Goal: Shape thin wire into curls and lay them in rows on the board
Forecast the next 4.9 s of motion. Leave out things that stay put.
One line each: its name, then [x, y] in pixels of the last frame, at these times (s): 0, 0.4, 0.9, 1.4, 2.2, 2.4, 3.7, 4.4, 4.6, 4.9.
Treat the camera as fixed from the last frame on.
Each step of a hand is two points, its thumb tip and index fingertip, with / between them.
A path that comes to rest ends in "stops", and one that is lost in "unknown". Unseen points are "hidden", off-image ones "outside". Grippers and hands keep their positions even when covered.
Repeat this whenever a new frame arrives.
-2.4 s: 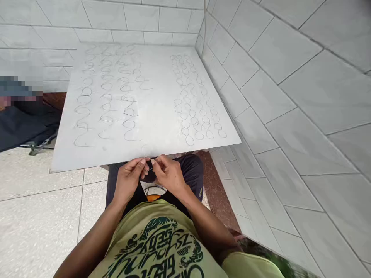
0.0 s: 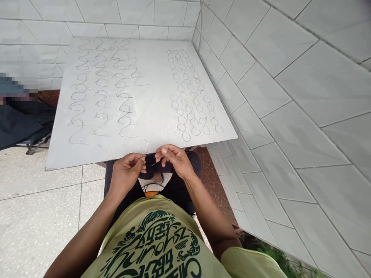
thin curled wire: [147, 154] [151, 162] [152, 164] [153, 162] [143, 156] [142, 157] [148, 162] [148, 159] [147, 154] [152, 129]
left hand: [147, 158]/[146, 158] [146, 164]/[152, 159] [146, 155]/[149, 160] [148, 156]/[146, 164] [135, 153]/[136, 163] [133, 154]/[132, 163] [142, 170]/[140, 180] [130, 149]/[141, 151] [135, 153]/[140, 151] [143, 162]/[146, 164]
right hand: [162, 149]/[158, 152] [156, 150]/[154, 152] [154, 153]/[152, 156] [155, 155]/[152, 153] [150, 163]/[146, 156] [151, 165]/[145, 157] [155, 149]/[153, 165] [160, 158]/[153, 169] [160, 156]/[153, 166] [162, 132]/[156, 141]

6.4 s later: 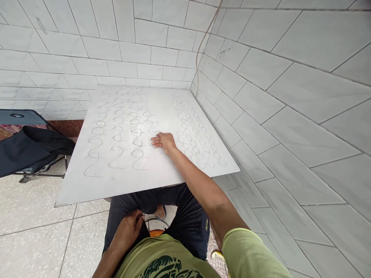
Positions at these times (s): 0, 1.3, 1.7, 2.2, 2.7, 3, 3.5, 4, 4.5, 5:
thin curled wire: [180, 134] [173, 139] [170, 154] [165, 169] [168, 174] [164, 187] [159, 192] [159, 198] [160, 199] [159, 195]
left hand: [142, 216]/[145, 218] [147, 219]/[149, 216] [148, 220]/[150, 216] [152, 221]/[154, 219] [154, 221]/[155, 218] [163, 205]/[161, 200] [166, 198]/[167, 194] [163, 196]/[165, 195] [169, 201]/[168, 205] [160, 194]/[163, 194]
right hand: [159, 133]/[156, 135] [180, 142]/[177, 143] [168, 163]/[171, 154] [173, 190]/[169, 178] [178, 188]/[173, 185] [181, 188]/[180, 189] [174, 195]/[174, 196] [174, 203]/[172, 204] [168, 199]/[163, 189] [173, 190]/[170, 196]

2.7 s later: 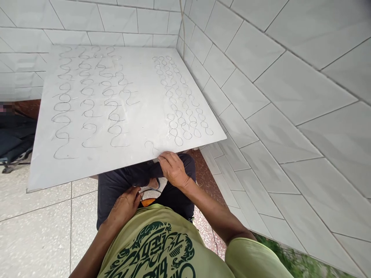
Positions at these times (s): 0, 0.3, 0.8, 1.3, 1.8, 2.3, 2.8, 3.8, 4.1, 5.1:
thin curled wire: [152, 149] [148, 163] [143, 168] [143, 173] [145, 174] [143, 169] stops
left hand: [141, 194]/[143, 191] [144, 179]/[145, 174] [145, 172]/[148, 169] [142, 171]/[145, 169] [147, 175]/[148, 179] [138, 169]/[144, 169] [144, 176]/[147, 176] [141, 172]/[143, 174] stops
right hand: [161, 162]/[155, 159] [161, 160]/[160, 162] [153, 168]/[154, 169] [154, 176]/[153, 177] [148, 173]/[143, 164] [151, 164]/[150, 170] [151, 159]/[151, 171] [151, 171]/[147, 177] [154, 170]/[149, 170] [154, 177]/[149, 174]

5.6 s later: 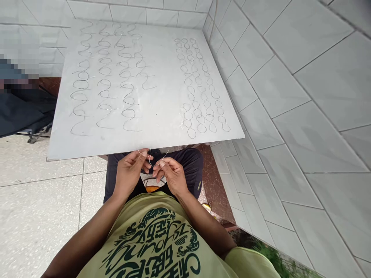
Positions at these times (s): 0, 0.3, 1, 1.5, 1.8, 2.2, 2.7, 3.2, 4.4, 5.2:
thin curled wire: [151, 156] [153, 156] [155, 152] [152, 154] [152, 154] [150, 154] [152, 150] [153, 147] [146, 91] [144, 95]
left hand: [147, 154]/[150, 151] [147, 155]/[146, 148] [139, 147]/[142, 140] [145, 156]/[144, 140] [139, 150]/[145, 138] [135, 146]/[146, 140] [137, 138]/[136, 128] [153, 152]/[153, 153] [137, 96]/[138, 93] [162, 159]/[164, 159]
right hand: [162, 163]/[158, 165] [161, 163]/[157, 166] [166, 158]/[162, 161] [162, 159]/[158, 163] [159, 160]/[157, 165] [158, 161]/[156, 165] [161, 156]/[158, 160] [162, 155]/[158, 156] [165, 148]/[161, 153] [195, 145]/[194, 137]

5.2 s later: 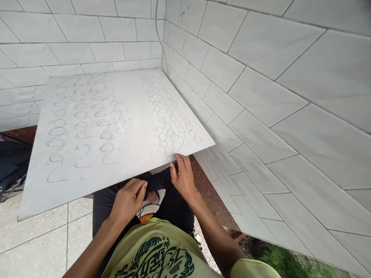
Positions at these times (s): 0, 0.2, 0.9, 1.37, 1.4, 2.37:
left hand: [145, 186]/[149, 185] [142, 198]/[146, 200] [132, 218]/[134, 220] [134, 219]/[135, 221] [134, 219]/[135, 221] [139, 225]/[136, 222]
right hand: [173, 165]/[171, 157] [172, 172]/[168, 164] [155, 220]/[152, 217] [156, 219]/[154, 217] [156, 219]/[154, 216] [127, 228]/[121, 231]

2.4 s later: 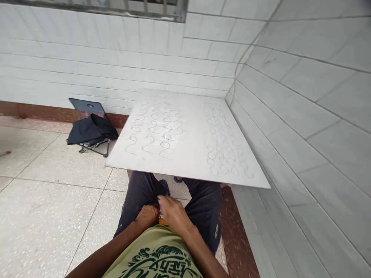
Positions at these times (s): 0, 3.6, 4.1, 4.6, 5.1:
thin curled wire: [212, 166] [212, 166] [212, 166] [214, 164] [204, 168]
right hand: [163, 208]/[157, 208] [208, 200]/[214, 190] [219, 203]/[223, 195] [216, 180]/[221, 167] [212, 182]/[207, 172]

